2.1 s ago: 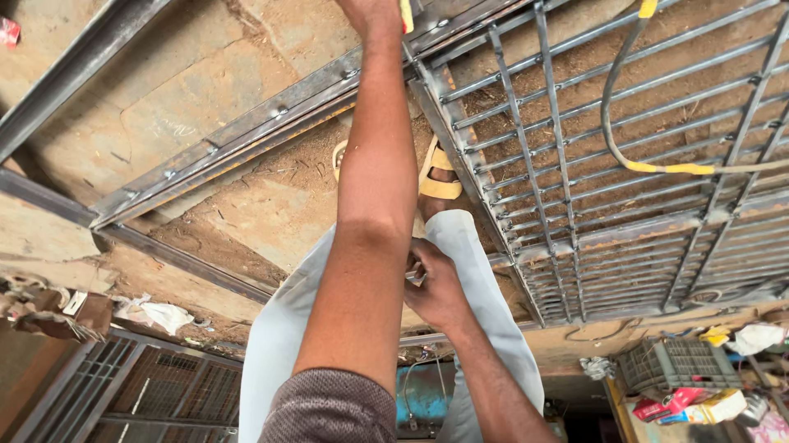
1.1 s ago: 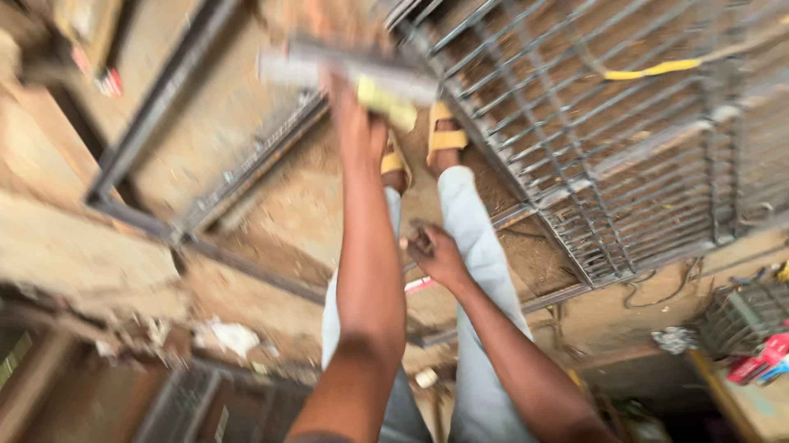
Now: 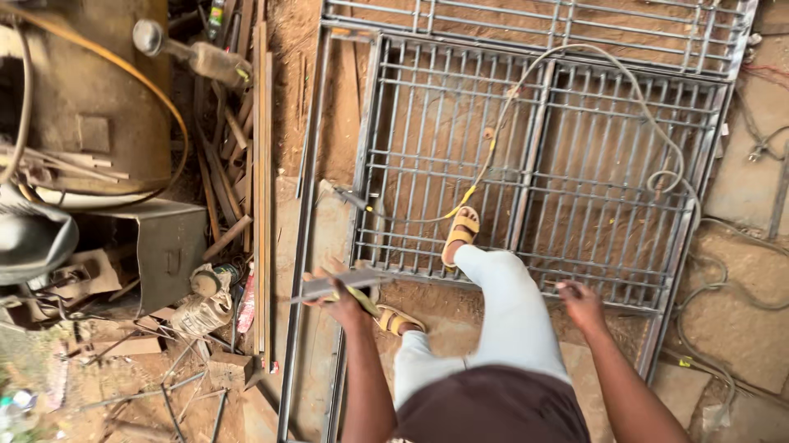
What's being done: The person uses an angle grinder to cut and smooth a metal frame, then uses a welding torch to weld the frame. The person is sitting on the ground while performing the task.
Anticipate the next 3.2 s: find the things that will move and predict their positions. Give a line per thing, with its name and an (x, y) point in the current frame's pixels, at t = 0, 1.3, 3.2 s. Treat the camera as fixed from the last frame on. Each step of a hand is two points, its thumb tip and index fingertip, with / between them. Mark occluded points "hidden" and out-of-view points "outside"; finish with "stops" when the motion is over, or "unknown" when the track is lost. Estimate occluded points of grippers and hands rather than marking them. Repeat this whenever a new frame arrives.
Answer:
short grey steel angle pieces: (341, 285) outside hidden
pale yellow work glove: (357, 297) outside hidden
left hand: (330, 278)/(308, 281) outside unknown
right hand: (550, 282)/(554, 281) outside outside

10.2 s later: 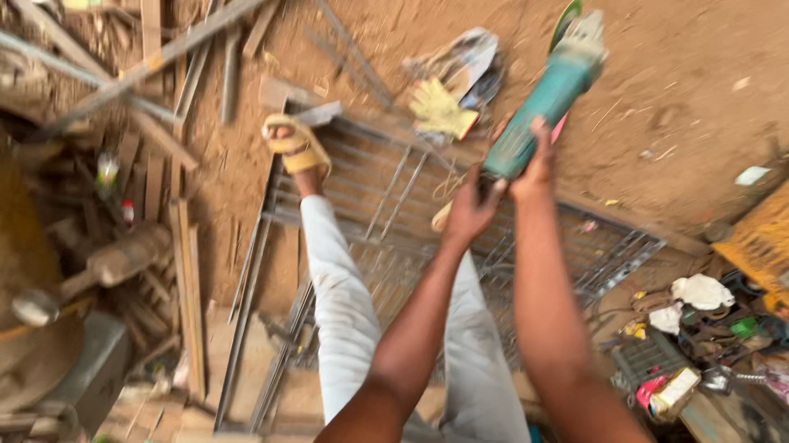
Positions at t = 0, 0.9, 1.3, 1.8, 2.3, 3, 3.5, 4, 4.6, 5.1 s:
teal angle grinder: (545, 101) (517, 168) (550, 211) (678, 264) outside (783, 374) (730, 404) (749, 343) (540, 277) (488, 180)
left hand: (509, 174)/(493, 156) (460, 246)/(455, 213) (478, 297)/(480, 268) (545, 353)/(547, 296) (645, 427)/(624, 338) outside outside (535, 435)/(552, 376) (493, 434)/(437, 296) (475, 350)/(423, 243)
right hand: (539, 103)/(511, 97) (521, 179)/(486, 146) (550, 214)/(508, 179) (659, 277)/(599, 227) (739, 333)/(686, 267) outside/(758, 339) (736, 351)/(648, 322) (726, 377)/(676, 295) (497, 326)/(480, 224) (480, 167)/(456, 122)

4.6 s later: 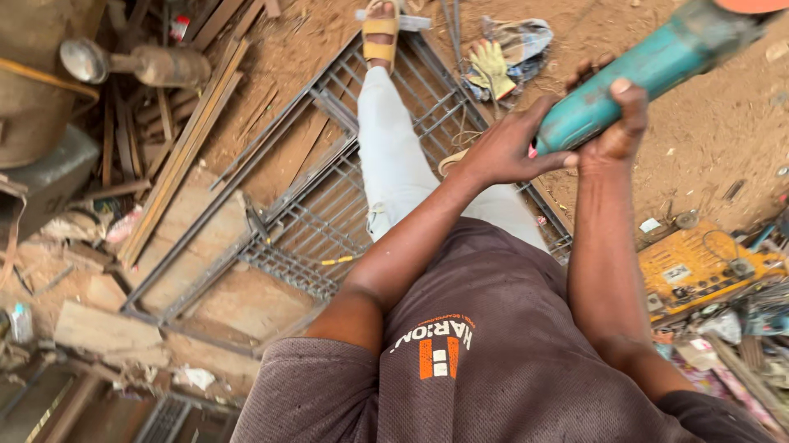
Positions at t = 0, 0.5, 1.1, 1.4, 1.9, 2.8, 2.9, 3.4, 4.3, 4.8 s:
teal angle grinder: (647, 71) (625, 41) (532, 66) (502, 81) (481, 71) (437, 73) (436, 73) (434, 71) stops
left hand: (576, 165)/(564, 100) (579, 127)/(556, 81) (524, 128)/(511, 108) (493, 156)/(475, 139) (480, 139)/(438, 106) (449, 111)/(423, 96) (449, 110)/(422, 94) (447, 109)/(420, 95) (444, 111)/(420, 96) (442, 109)/(415, 90)
right hand: (622, 88)/(614, 59) (634, 26)/(610, 18) (532, 51)/(517, 54) (501, 68)/(490, 70) (466, 68)/(475, 60) (423, 69)/(431, 64) (423, 69)/(431, 65) (421, 71)/(430, 69) stops

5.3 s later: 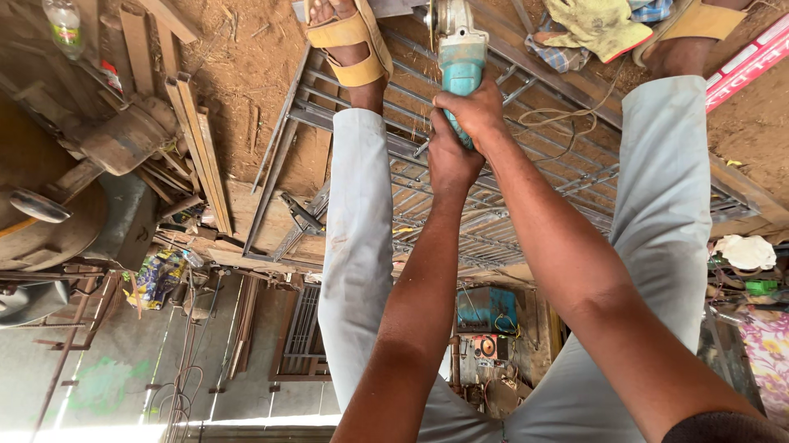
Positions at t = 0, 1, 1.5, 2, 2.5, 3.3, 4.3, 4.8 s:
teal angle grinder: (461, 71) (460, 63) (459, 67) (459, 67) (457, 58) (457, 66) (457, 53) (457, 66)
left hand: (488, 137)/(443, 109) (485, 137)/(434, 98) (485, 135)/(436, 101) (487, 136)/(435, 102) (484, 130)/(434, 94) (483, 134)/(436, 101) (484, 127)/(437, 95) (486, 134)/(438, 104)
right hand: (432, 92)/(452, 71) (433, 88)/(458, 59) (434, 89)/(456, 62) (435, 90)/(456, 65) (433, 83)/(458, 55) (433, 91)/(459, 64) (434, 80)/(456, 51) (434, 93)/(459, 67)

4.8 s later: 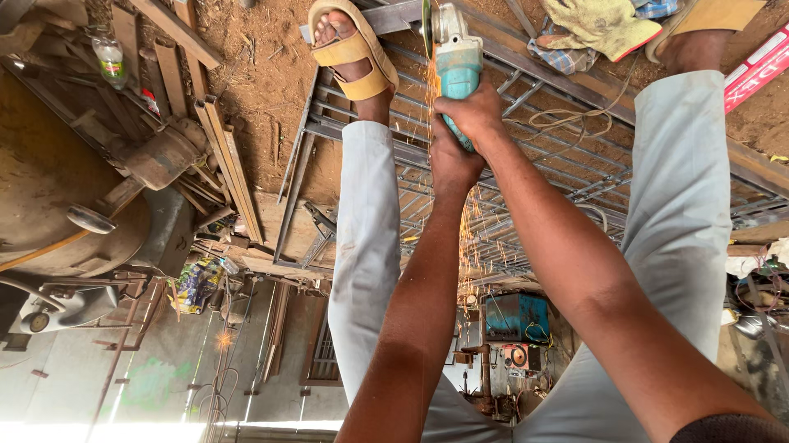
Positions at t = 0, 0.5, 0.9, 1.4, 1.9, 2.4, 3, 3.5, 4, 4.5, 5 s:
teal angle grinder: (459, 75) (456, 72) (458, 82) (459, 83) (456, 72) (456, 72) (455, 53) (459, 75) (458, 58) (458, 61) (461, 72)
left hand: (489, 140)/(441, 113) (489, 141)/(440, 111) (491, 146)/(445, 121) (492, 145)/(446, 122) (489, 137)/(442, 109) (490, 136)/(441, 108) (488, 122)/(442, 97) (490, 140)/(442, 112) (488, 128)/(440, 99) (489, 132)/(440, 101) (492, 137)/(444, 109)
right hand: (437, 103)/(462, 76) (437, 102)/(464, 72) (438, 107)/(460, 81) (438, 108)/(462, 80) (437, 99)/(461, 70) (436, 100)/(462, 69) (432, 80)/(457, 49) (436, 101)/(461, 71) (435, 87)/(459, 56) (436, 88)/(460, 59) (438, 98)/(461, 70)

